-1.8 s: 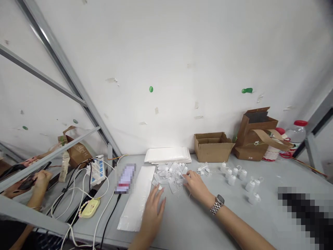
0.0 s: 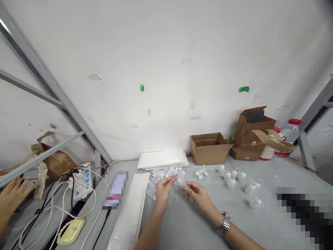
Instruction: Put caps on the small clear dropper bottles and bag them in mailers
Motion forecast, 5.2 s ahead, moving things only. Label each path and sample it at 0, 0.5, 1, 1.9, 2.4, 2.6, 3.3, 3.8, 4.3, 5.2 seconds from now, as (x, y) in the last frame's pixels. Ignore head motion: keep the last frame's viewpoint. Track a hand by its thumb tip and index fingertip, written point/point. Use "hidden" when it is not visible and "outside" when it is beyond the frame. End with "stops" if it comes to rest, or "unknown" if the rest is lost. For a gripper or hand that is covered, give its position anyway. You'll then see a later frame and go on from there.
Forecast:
left hand: (175, 178)/(176, 177) (175, 177)/(180, 177) (177, 181)/(181, 179) (178, 182)/(181, 180) (180, 183)/(183, 179) (180, 183)/(184, 180) (178, 178)/(185, 181) (181, 180)/(184, 180) (179, 180)/(183, 180) (181, 182)/(185, 178)
right hand: (184, 187)/(181, 187) (186, 186)/(181, 189) (185, 188)/(182, 190) (184, 188)/(183, 195) (184, 192)/(184, 190) (184, 189)/(184, 194) stops

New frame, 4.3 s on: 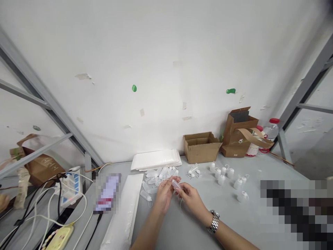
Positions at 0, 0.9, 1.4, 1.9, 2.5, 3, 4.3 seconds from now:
small clear dropper bottle: (176, 185) (176, 183) (174, 181) (169, 183) (170, 183) (177, 185) (175, 185)
white bottle cap with loop: hidden hidden hidden (196, 170) (197, 171) (183, 178) (180, 182)
left hand: (172, 178)/(176, 178) (174, 180)/(178, 177) (173, 179)/(174, 172) (171, 177)/(165, 177) (176, 180)/(169, 182) (185, 188)/(177, 187) (177, 187)/(174, 173)
right hand: (176, 188)/(175, 191) (180, 184)/(175, 192) (180, 180)/(179, 191) (197, 171)/(198, 170) (197, 171)/(195, 169) (184, 178)/(182, 177) (183, 185)/(180, 182)

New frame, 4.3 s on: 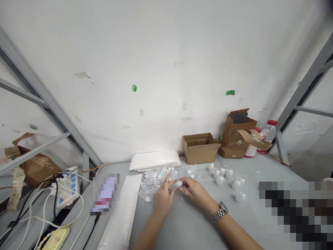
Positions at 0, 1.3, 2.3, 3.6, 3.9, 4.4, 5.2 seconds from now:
left hand: (176, 188)/(173, 174) (174, 188)/(176, 175) (173, 187)/(166, 169) (169, 185)/(164, 173) (172, 185)/(167, 173) (172, 185)/(168, 173) (171, 186)/(177, 179)
right hand: (182, 186)/(179, 183) (180, 183)/(182, 193) (190, 172)/(187, 174) (191, 175)/(181, 177) (183, 184)/(180, 185) (184, 182)/(184, 185) (184, 179)/(187, 187)

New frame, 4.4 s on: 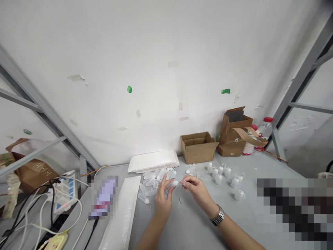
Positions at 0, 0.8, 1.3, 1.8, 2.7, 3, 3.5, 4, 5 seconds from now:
small clear dropper bottle: (171, 185) (173, 184) (173, 184) (173, 184) (173, 184) (173, 184) (173, 184) (173, 184) (178, 191)
left hand: (171, 186)/(166, 174) (170, 187)/(175, 179) (170, 187)/(176, 179) (170, 187)/(176, 179) (170, 187)/(176, 179) (170, 187)/(176, 179) (170, 187)/(176, 179) (169, 187)/(176, 180) (182, 192)/(182, 185)
right hand: (182, 182)/(182, 185) (183, 179)/(186, 187) (182, 180)/(185, 187) (182, 180)/(185, 187) (181, 180)/(185, 187) (181, 180)/(184, 187) (182, 180)/(185, 187) (181, 181)/(184, 188) (186, 172)/(188, 183)

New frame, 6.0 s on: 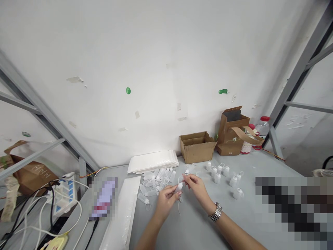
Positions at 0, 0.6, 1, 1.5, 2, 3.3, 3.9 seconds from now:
small clear dropper bottle: (177, 190) (178, 191) (178, 191) (177, 188) (185, 190) (230, 188) (239, 194)
white bottle cap with loop: (180, 185) (181, 186) (181, 186) (180, 183) (189, 185) (230, 183) (240, 191)
small clear dropper bottle: hidden hidden hidden hidden hidden (171, 178) (156, 182)
left hand: (181, 192)/(183, 186) (182, 192)/(183, 187) (182, 192)/(183, 187) (179, 188)/(182, 185) (183, 192)/(179, 179) (169, 183)/(169, 177) (158, 179)/(157, 173)
right hand: (184, 175)/(185, 185) (183, 175)/(183, 185) (183, 176)/(185, 187) (185, 173)/(183, 180) (192, 178)/(190, 181) (232, 178)/(231, 178) (192, 170)/(188, 171)

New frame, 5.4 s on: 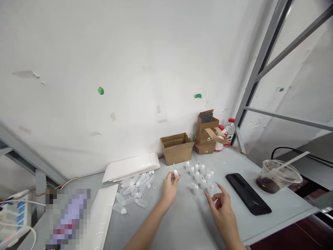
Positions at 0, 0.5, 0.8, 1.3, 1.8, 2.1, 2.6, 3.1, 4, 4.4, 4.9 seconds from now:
small clear dropper bottle: (176, 174) (188, 179) stops
small white-capped dropper bottle: hidden hidden hidden hidden hidden hidden (197, 206) (209, 201) (207, 198) stops
small white-capped dropper bottle: hidden hidden hidden hidden hidden hidden hidden hidden (204, 221) (242, 198) (232, 194)
left hand: (179, 176)/(180, 176) (188, 183)/(188, 178) (171, 187)/(173, 178) (135, 201)/(131, 207) (135, 177)/(131, 179) (138, 177)/(134, 178) (143, 178)/(139, 178) (142, 169)/(142, 170) (173, 212)/(172, 211) (118, 202)/(118, 204) (116, 196)/(116, 196)
right hand: (207, 194)/(217, 185) (213, 205)/(220, 193) (201, 202)/(205, 189) (164, 193)/(155, 191) (146, 175)/(145, 176) (150, 172)/(148, 174) (195, 209)/(195, 205) (206, 201)/(207, 198) (211, 230)/(207, 221) (240, 204)/(241, 199) (225, 196)/(232, 202)

